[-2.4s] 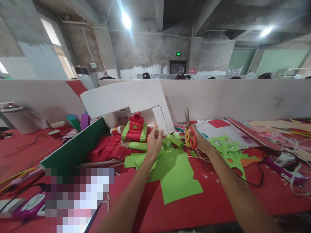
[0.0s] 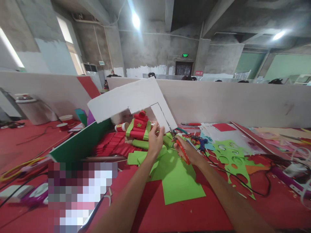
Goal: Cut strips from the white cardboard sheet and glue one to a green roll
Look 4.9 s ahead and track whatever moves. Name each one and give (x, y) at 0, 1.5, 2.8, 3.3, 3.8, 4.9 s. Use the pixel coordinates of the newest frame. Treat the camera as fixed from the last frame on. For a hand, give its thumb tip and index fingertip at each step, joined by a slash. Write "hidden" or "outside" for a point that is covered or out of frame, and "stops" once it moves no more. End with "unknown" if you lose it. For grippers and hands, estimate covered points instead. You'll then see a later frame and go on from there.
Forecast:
white cardboard sheet: (135, 97) (136, 95) (136, 94) (140, 93) (141, 92) (134, 104)
left hand: (165, 126)/(165, 124) (168, 129)/(167, 123) (169, 129)/(168, 123) (171, 131)/(169, 123) (172, 131)/(170, 123) (163, 126)/(162, 131)

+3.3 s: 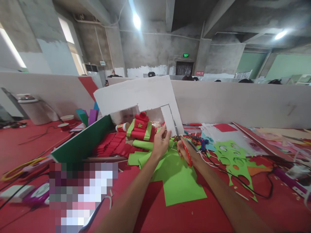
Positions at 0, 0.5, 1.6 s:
white cardboard sheet: (141, 93) (142, 93) (135, 104)
left hand: (172, 131)/(170, 123) (173, 131)/(171, 124) (164, 126)/(163, 131)

